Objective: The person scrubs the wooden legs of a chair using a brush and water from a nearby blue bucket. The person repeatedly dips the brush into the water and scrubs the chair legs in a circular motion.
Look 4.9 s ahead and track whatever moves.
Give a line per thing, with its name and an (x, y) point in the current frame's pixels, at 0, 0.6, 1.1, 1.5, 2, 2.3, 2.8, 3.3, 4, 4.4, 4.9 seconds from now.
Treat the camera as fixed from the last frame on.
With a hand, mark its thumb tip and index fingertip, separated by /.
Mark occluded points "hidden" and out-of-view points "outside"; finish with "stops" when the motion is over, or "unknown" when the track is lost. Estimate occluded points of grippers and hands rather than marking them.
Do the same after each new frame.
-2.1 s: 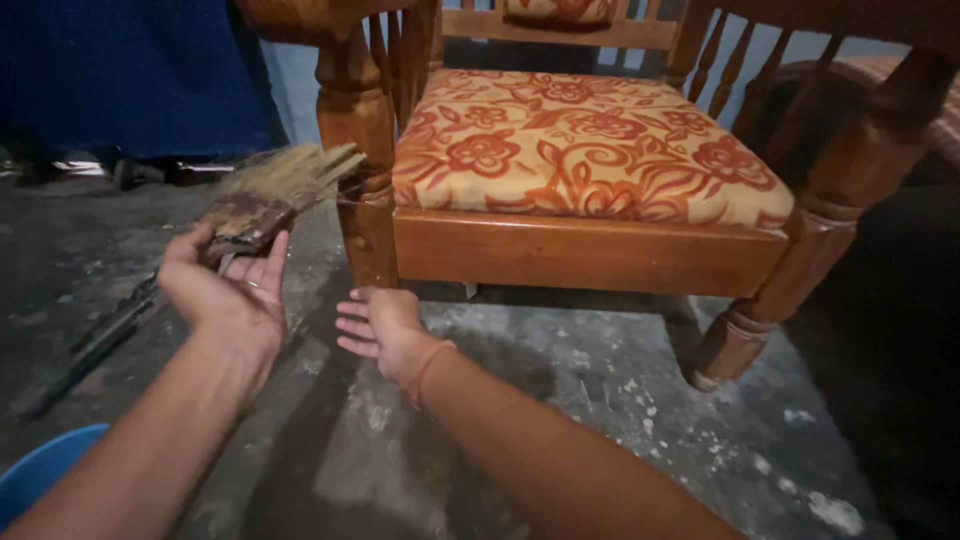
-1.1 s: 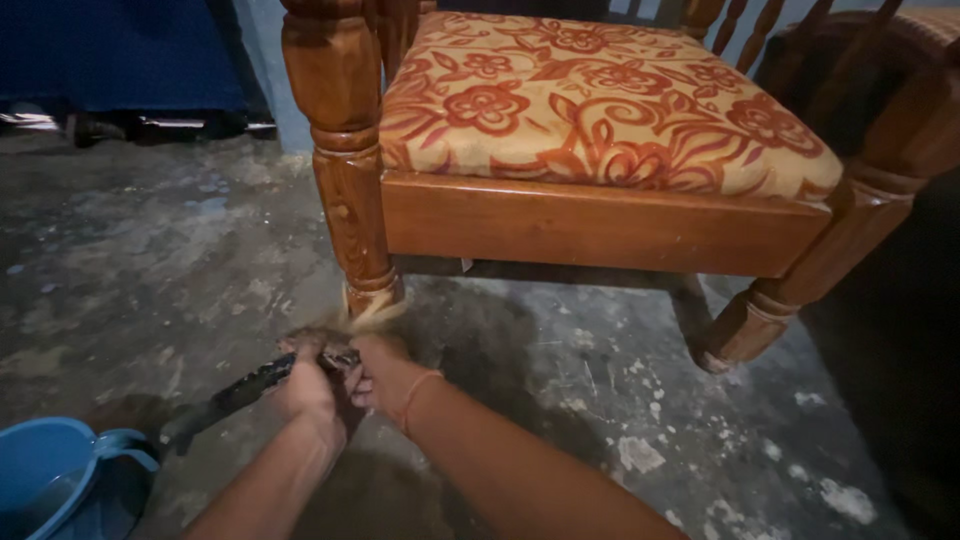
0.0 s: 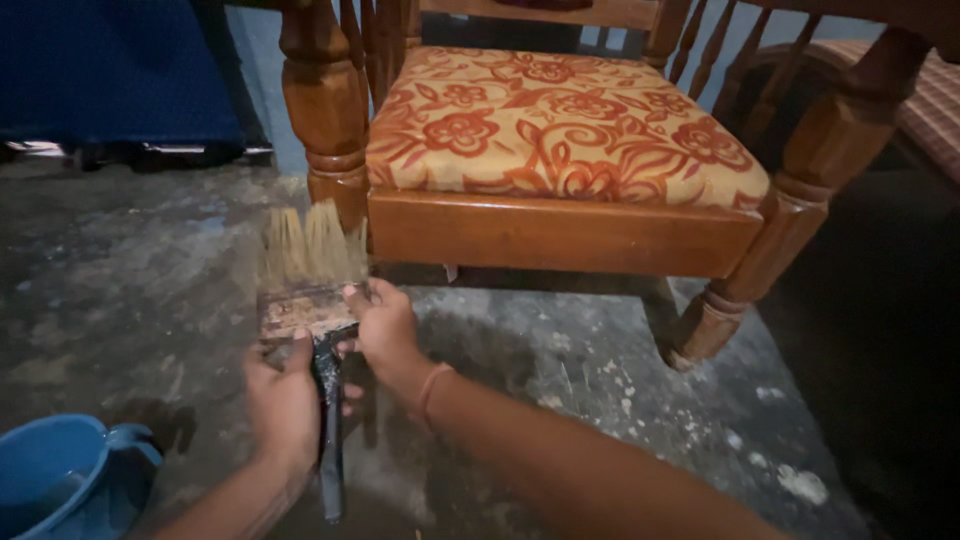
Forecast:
wide paintbrush with black handle: (312, 314) (340, 359) (355, 429) (349, 380) (335, 331) (353, 390) (374, 396) (384, 361) (348, 325) (284, 349) (283, 324)
left hand: (301, 329)/(298, 337) (333, 369)/(339, 388) (354, 440)/(369, 452) (343, 381)/(367, 389) (327, 345)/(314, 357) (356, 393)/(323, 408) (382, 398)/(360, 403) (399, 382)/(358, 353) (345, 351)/(321, 322) (281, 382)/(246, 360) (276, 348)/(255, 331)
right hand: (347, 286)/(344, 284) (365, 335)/(365, 341) (369, 420)/(371, 420) (377, 361)/(372, 376) (376, 308)/(374, 308) (377, 387)/(378, 390) (384, 378)/(362, 383) (414, 364)/(422, 361) (355, 342)/(344, 353) (288, 373)/(278, 379) (290, 354)/(286, 350)

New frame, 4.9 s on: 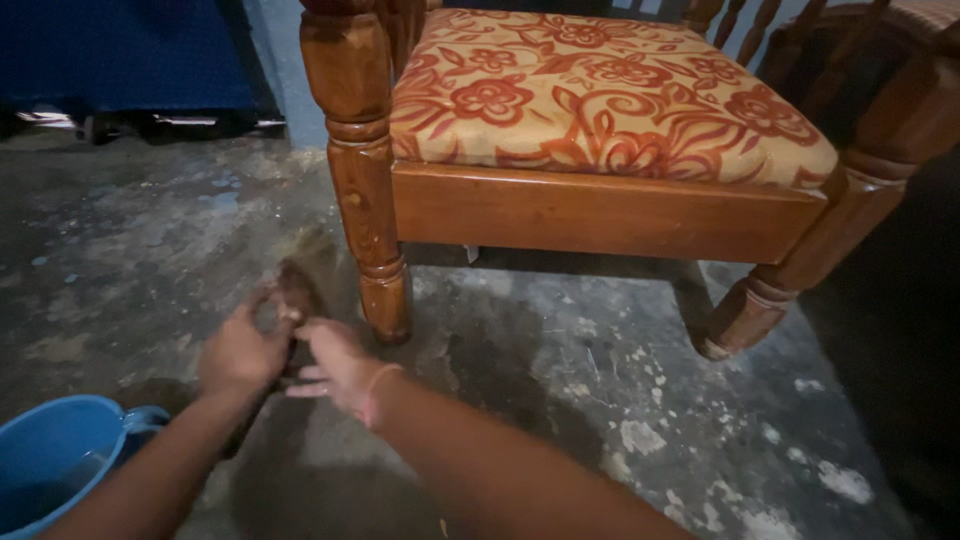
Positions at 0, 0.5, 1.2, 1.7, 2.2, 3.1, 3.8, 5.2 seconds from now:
wide paintbrush with black handle: (295, 297) (319, 296) (409, 321) (347, 329) (268, 332) (383, 381) (366, 354) (375, 357)
left hand: (288, 321)/(266, 303) (313, 323)/(288, 285) (409, 340)/(392, 320) (343, 362)/(324, 324) (272, 360)/(236, 333) (396, 395)/(376, 370) (358, 362)/(347, 354) (378, 367)/(389, 366)
right hand: (303, 327)/(299, 323) (330, 327)/(334, 329) (416, 326)/(402, 339) (335, 343)/(338, 353) (291, 363)/(294, 358) (377, 342)/(377, 349) (368, 351)/(365, 353) (383, 355)/(381, 363)

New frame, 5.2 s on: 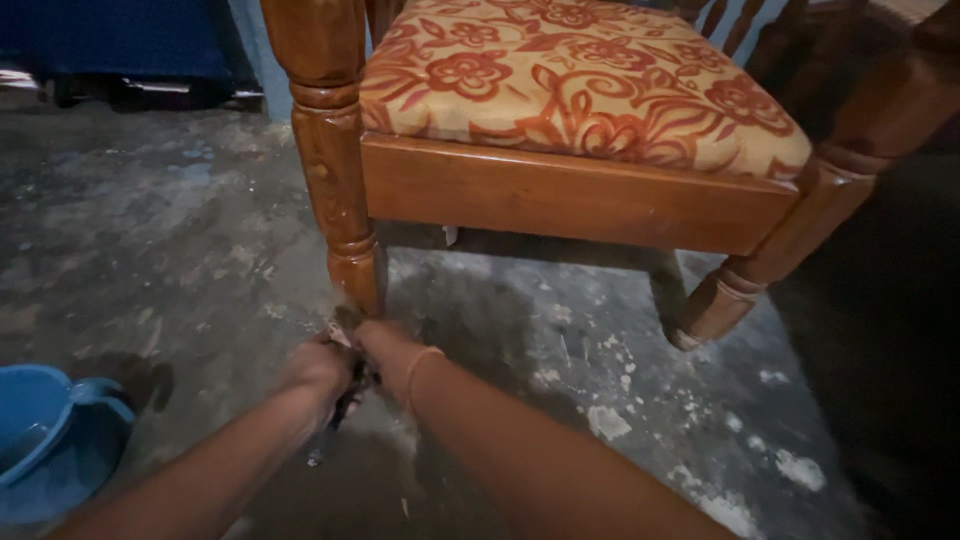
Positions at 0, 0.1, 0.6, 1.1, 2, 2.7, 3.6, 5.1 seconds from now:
wide paintbrush with black handle: (346, 336) (357, 342) (331, 301) (256, 296) (287, 265) (335, 272) (207, 229) (290, 172)
left hand: (348, 346)/(360, 345) (361, 342)/(373, 353) (327, 319)/(307, 296) (252, 314)/(233, 298) (280, 291)/(265, 257) (321, 313)/(311, 271) (199, 252)/(176, 219) (284, 200)/(266, 162)
right hand: (354, 334)/(353, 343) (361, 326)/(357, 333) (344, 305)/(353, 308) (296, 309)/(307, 311) (306, 306)/(320, 298) (342, 287)/(334, 297) (233, 260)/(253, 254) (307, 210)/(306, 216)

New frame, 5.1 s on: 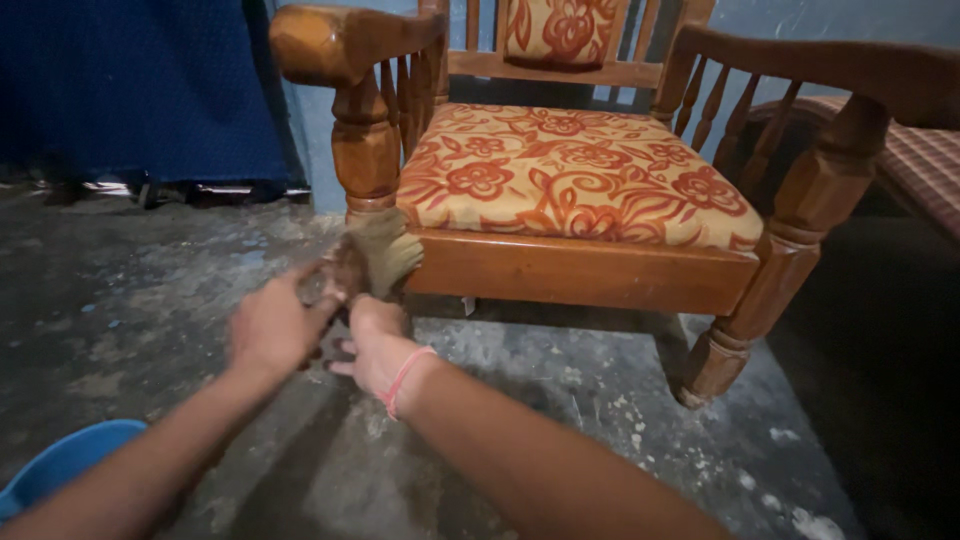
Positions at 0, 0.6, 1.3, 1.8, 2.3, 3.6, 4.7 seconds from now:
wide paintbrush with black handle: (343, 272) (290, 250) (309, 212) (296, 217) (352, 219) (274, 219) (352, 220)
left hand: (340, 294)/(327, 265) (278, 272)/(260, 244) (303, 239)/(275, 203) (286, 244)/(266, 231) (337, 236)/(341, 248) (251, 245)/(306, 252) (336, 235)/(330, 255)
right hand: (354, 300)/(353, 304) (289, 291)/(283, 290) (316, 246)/(307, 248) (324, 248)/(347, 257) (374, 226)/(417, 219) (267, 218)/(314, 192) (379, 202)/(415, 200)

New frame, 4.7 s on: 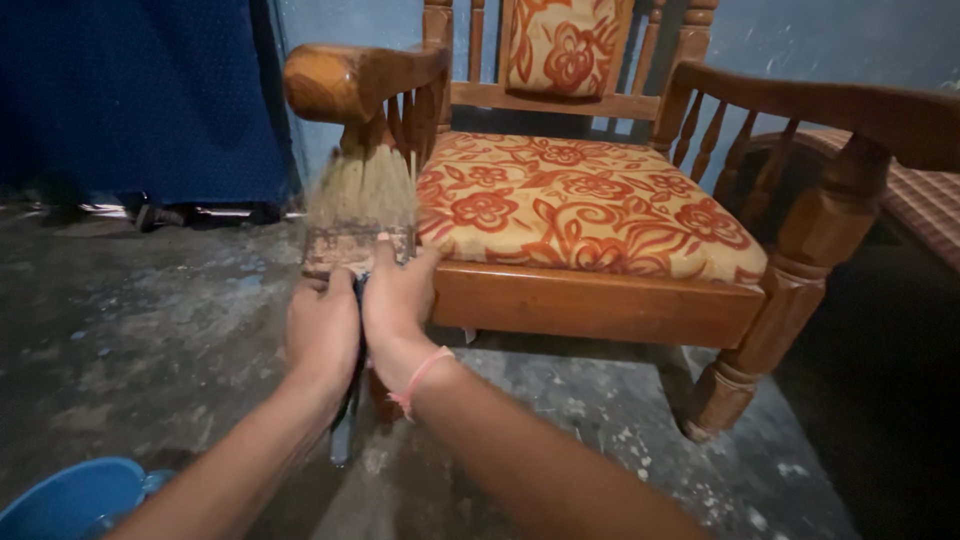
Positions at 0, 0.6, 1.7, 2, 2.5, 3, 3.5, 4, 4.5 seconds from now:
wide paintbrush with black handle: (355, 252) (360, 322) (363, 260) (378, 236) (363, 303) (365, 289) (372, 344) (344, 290) (344, 390)
left hand: (338, 268)/(331, 286) (348, 330)/(339, 351) (373, 293)/(324, 261) (387, 265)/(349, 228) (374, 329)/(332, 309) (355, 308)/(350, 315) (357, 361)/(380, 378) (319, 285)/(325, 309) (342, 387)/(354, 408)
right hand: (383, 235)/(418, 231) (385, 308)/(405, 319) (400, 271)/(362, 279) (409, 253)/(367, 260) (393, 313)/(356, 329) (387, 281)/(395, 289) (389, 334)/(407, 345) (358, 275)/(385, 274) (356, 384)/(346, 401)

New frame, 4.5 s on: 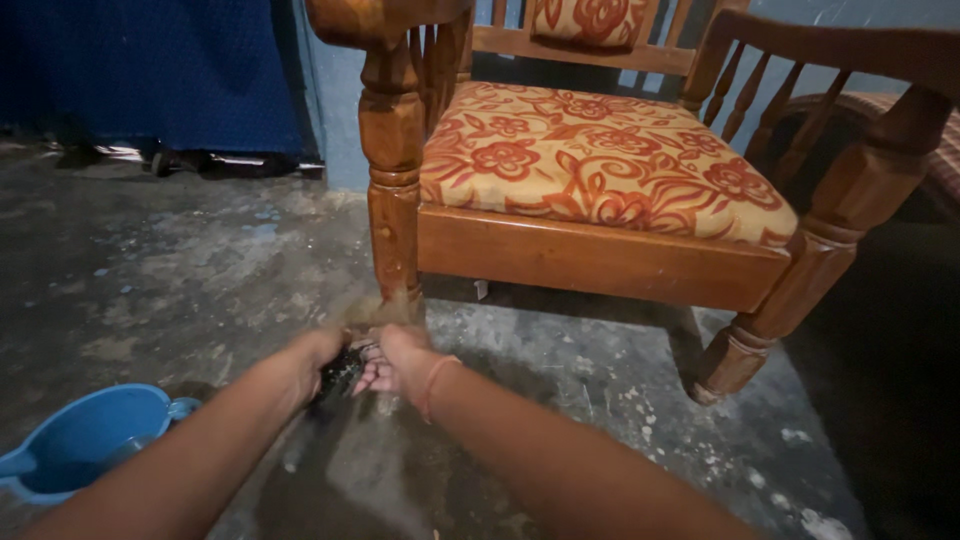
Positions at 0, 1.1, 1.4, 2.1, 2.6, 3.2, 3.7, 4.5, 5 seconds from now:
wide paintbrush with black handle: (357, 337) (362, 253) (369, 292) (370, 286) (364, 244) (368, 339) (368, 303) (369, 293) (374, 346)
left hand: (355, 334)/(367, 355) (340, 248)/(356, 272) (358, 284)/(365, 302) (353, 284)/(367, 289) (354, 235)/(348, 260) (363, 330)/(379, 348) (349, 302)/(362, 304) (340, 294)/(356, 306) (367, 352)/(380, 364)
right hand: (370, 332)/(359, 347) (372, 245)/(391, 256) (377, 283)/(374, 297) (383, 280)/(378, 303) (385, 240)/(404, 237) (375, 341)/(372, 349) (387, 301)/(377, 322) (381, 295)/(389, 294) (387, 351)/(389, 365)

